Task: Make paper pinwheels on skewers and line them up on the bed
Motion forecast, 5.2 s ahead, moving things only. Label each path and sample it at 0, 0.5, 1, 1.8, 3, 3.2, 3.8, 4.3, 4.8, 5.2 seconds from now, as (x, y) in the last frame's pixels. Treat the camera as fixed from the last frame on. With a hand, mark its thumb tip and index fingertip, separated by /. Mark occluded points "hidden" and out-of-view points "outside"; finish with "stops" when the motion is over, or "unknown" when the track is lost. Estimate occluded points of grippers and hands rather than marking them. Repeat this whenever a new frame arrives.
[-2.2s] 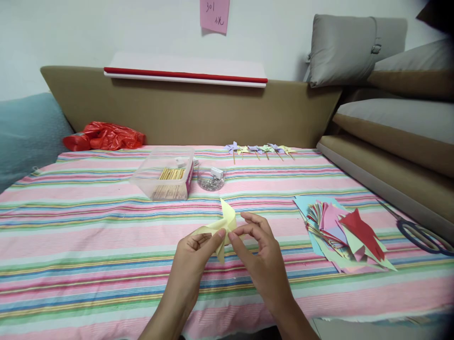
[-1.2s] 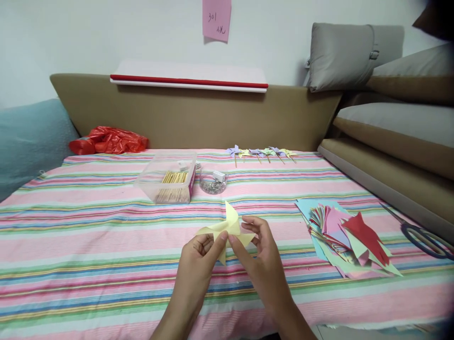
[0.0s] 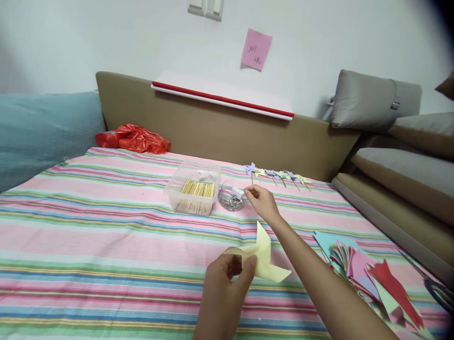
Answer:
yellow paper pinwheel: (260, 256) (238, 247) (245, 251) (240, 234) (252, 243) (252, 243) (272, 257) (279, 264) stops
left hand: (258, 255)/(256, 271) (235, 243)/(238, 253) (239, 246)/(243, 257) (242, 236)/(239, 236) (253, 245)/(248, 253) (253, 246)/(248, 257) (275, 261)/(270, 267) (285, 269)/(281, 283) (285, 271)/(283, 284) (285, 270)/(282, 272)
right hand: (245, 191)/(244, 193) (224, 197)/(227, 197) (226, 197)/(228, 196) (311, 264)/(309, 270) (307, 276)/(298, 270) (306, 276)/(297, 268) (300, 272)/(295, 270) (291, 280)/(281, 281) (288, 279)/(281, 281) (288, 277)/(283, 281)

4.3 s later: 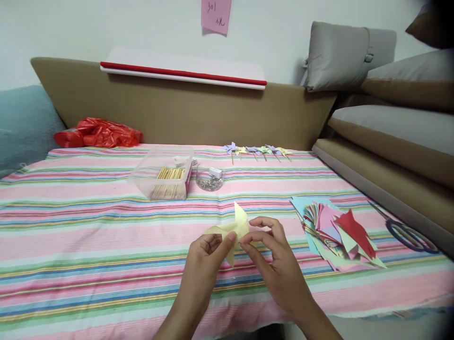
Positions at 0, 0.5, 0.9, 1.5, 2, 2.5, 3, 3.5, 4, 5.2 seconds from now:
yellow paper pinwheel: (236, 231) (236, 232) (237, 232) (238, 230) (241, 229) (242, 232) (241, 238) (238, 236) (235, 230) (238, 216)
small metal pin: (240, 241) (238, 240) (239, 241) (240, 237) (242, 236) (242, 236) hidden hidden hidden (237, 219)
left hand: (239, 234)/(237, 247) (239, 236)/(238, 248) (239, 235)/(240, 238) (241, 237)/(241, 236) (242, 241)/(243, 236) (239, 240)/(241, 238) (238, 241)/(241, 240) (236, 239)/(237, 240) (233, 237)/(237, 235) unknown
right hand: (247, 242)/(240, 245) (244, 242)/(238, 245) (243, 241)/(241, 245) (246, 238)/(242, 241) (247, 236)/(248, 236) (246, 236)/(242, 231) (246, 237)/(244, 239) (243, 235)/(242, 243) (237, 234)/(231, 234) (242, 216)/(230, 216)

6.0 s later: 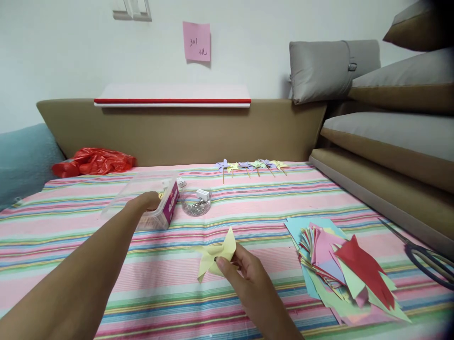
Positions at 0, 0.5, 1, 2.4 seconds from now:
yellow paper pinwheel: (217, 255) (215, 261) (222, 259) (185, 304)
wooden skewer: hidden (145, 192) (182, 257) (203, 277)
right hand: (219, 256)/(218, 262) (216, 263)/(210, 262) (221, 262)/(215, 256) (202, 294)/(193, 298)

